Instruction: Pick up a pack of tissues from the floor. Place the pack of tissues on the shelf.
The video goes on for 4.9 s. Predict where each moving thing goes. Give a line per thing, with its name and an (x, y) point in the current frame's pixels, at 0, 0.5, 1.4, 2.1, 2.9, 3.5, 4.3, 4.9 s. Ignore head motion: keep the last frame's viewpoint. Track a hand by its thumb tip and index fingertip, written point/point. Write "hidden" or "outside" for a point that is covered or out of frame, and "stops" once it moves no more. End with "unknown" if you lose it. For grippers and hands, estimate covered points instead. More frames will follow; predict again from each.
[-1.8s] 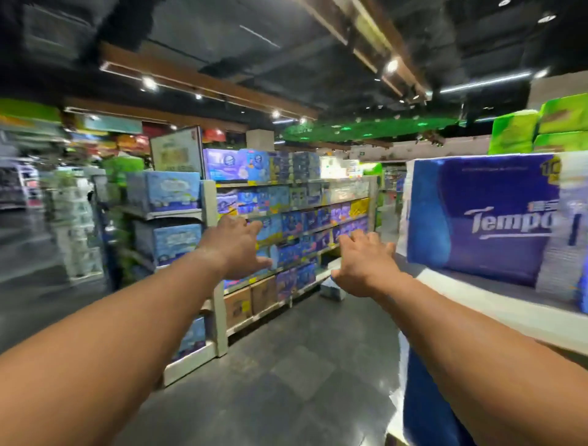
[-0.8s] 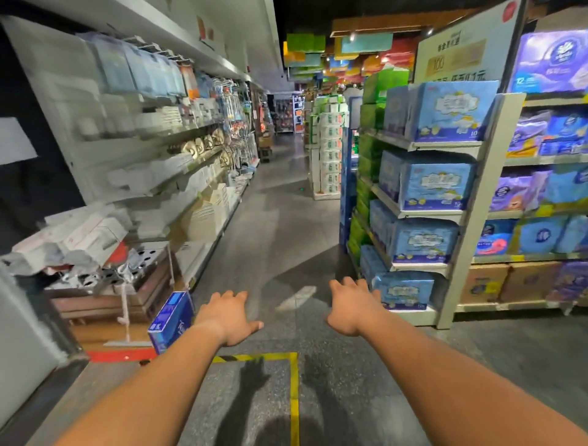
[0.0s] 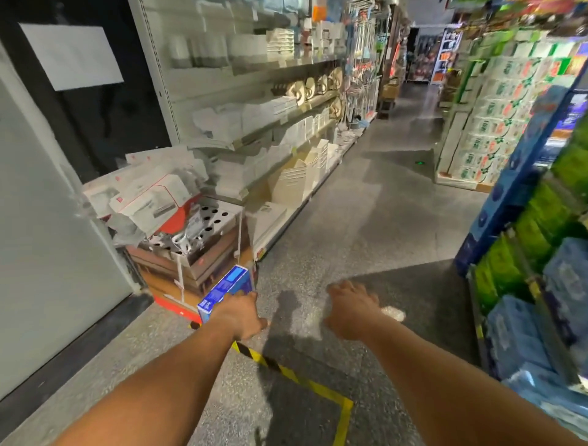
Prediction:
blue Tempo tissue pack: (225, 292) (225, 292) (225, 292) (228, 298) (227, 274) (223, 236) (373, 285) hidden
left hand: (270, 320)/(252, 305) (266, 255)/(244, 254) (232, 267)/(208, 270) (229, 303)/(204, 297) (225, 275)/(200, 273) (234, 236)/(196, 234) (452, 283)/(526, 300) unknown
right hand: (326, 316)/(329, 284) (304, 239)/(298, 224) (245, 254)/(239, 243) (239, 287)/(226, 271) (241, 254)/(221, 244) (231, 209)/(196, 201) (312, 259)/(266, 243) unknown

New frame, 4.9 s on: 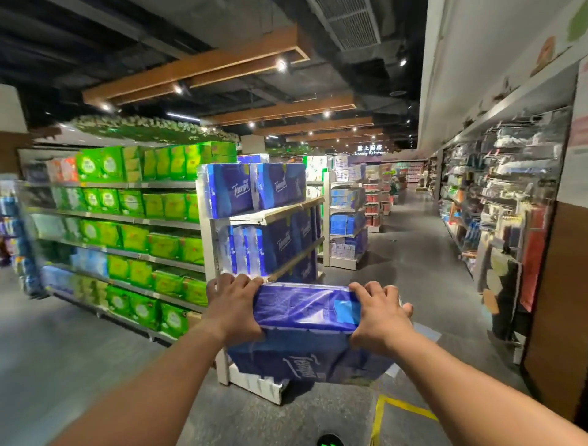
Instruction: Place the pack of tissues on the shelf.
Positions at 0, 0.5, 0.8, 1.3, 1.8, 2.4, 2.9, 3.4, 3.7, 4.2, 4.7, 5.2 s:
blue Tempo tissue pack: (305, 333) (309, 249) (307, 195) (274, 180) (255, 186) (240, 191) (246, 189) stops
left hand: (268, 330)/(264, 279) (292, 245)/(283, 221) (292, 205)/(280, 180) (268, 184)/(258, 164) (254, 180)/(244, 166) (243, 177)/(231, 167) (250, 182)/(245, 162) (289, 200)/(280, 184) (320, 219)/(308, 205) (388, 263)/(371, 257) (421, 279)/(402, 275) (408, 267)/(392, 262)
right hand: (348, 337)/(351, 282) (335, 250)/(336, 221) (326, 201)/(327, 175) (291, 181)/(289, 160) (272, 178)/(265, 162) (252, 170)/(250, 166) (259, 174)/(255, 164) (297, 196)/(293, 190) (326, 218)/(320, 214) (392, 257)/(386, 256) (418, 269)/(411, 269) (408, 262)/(400, 262)

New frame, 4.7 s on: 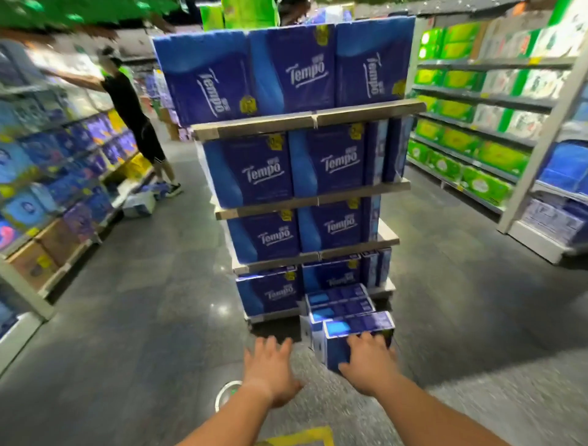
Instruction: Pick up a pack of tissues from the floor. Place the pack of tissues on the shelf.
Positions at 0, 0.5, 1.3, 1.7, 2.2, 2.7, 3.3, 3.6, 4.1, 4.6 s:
blue Tempo tissue pack: (356, 337) (356, 337) (356, 337) (356, 337) (356, 331) (356, 333) (360, 282) (365, 246) (398, 184) (436, 67)
left hand: (304, 379)/(287, 334) (307, 333)/(289, 296) (361, 281)/(346, 265) (355, 314)/(337, 296) (356, 338)/(337, 316) (351, 340)/(339, 320) (352, 285)/(338, 265) (358, 250)/(341, 228) (398, 181)/(375, 146) (421, 89)/(411, 31)
right hand: (340, 358)/(350, 343) (342, 325)/(348, 311) (383, 283)/(387, 277) (367, 316)/(371, 302) (365, 335)/(366, 309) (372, 335)/(368, 312) (382, 276)/(377, 251) (393, 238)/(386, 209) (430, 181)/(427, 142) (472, 72)/(486, 19)

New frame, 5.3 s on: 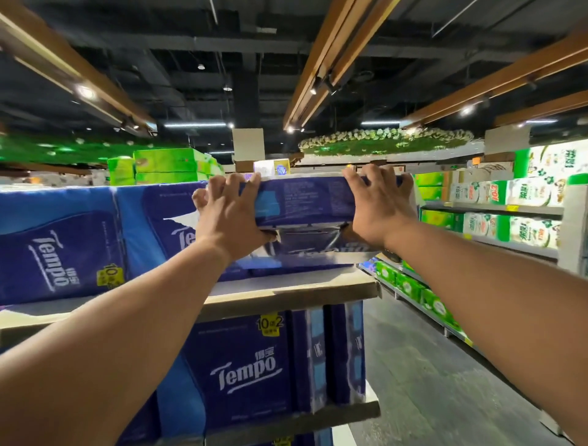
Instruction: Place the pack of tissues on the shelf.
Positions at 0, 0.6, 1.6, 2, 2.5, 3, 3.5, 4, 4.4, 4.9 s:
blue Tempo tissue pack: (303, 219) (306, 224) (297, 242) stops
left hand: (279, 233)/(255, 175) (287, 214)/(271, 176) (273, 244)/(260, 201) (280, 295)/(269, 239) outside unknown
right hand: (348, 218)/(347, 170) (324, 208)/(321, 172) (317, 243)/(324, 208) (342, 299)/(355, 252) outside unknown

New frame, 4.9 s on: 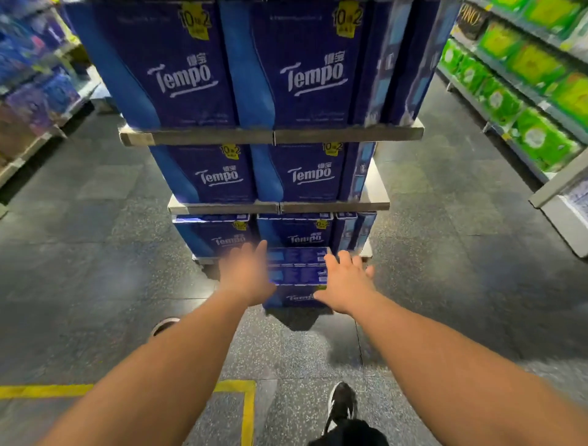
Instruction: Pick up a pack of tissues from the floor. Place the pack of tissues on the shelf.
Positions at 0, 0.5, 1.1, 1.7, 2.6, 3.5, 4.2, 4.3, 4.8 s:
blue Tempo tissue pack: (298, 286) (298, 286) (295, 288) (289, 285) (246, 92) outside outside outside outside
left hand: (279, 278)/(261, 236) (282, 280)/(269, 257) (280, 299)/(272, 271) (270, 286)/(266, 260) (164, 91)/outside outside outside outside outside
right hand: (313, 292)/(327, 256) (312, 280)/(322, 258) (306, 295)/(312, 272) (308, 283)/(306, 255) (320, 78)/outside outside outside outside outside

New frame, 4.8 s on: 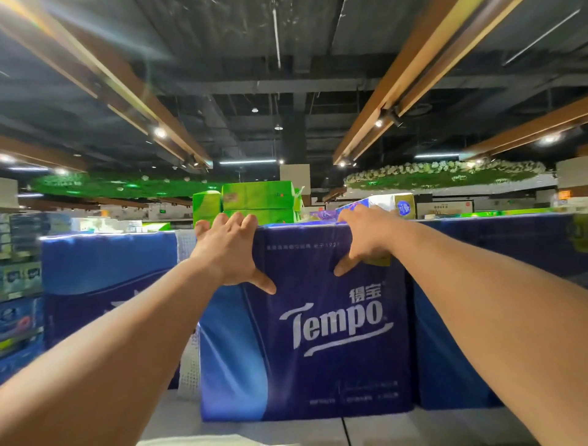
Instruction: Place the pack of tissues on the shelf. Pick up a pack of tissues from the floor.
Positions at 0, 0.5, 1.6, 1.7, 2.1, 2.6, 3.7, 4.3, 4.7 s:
left hand: (278, 295)/(251, 233) (281, 327)/(245, 231) unknown
right hand: (331, 277)/(338, 222) (336, 292)/(353, 241) unknown

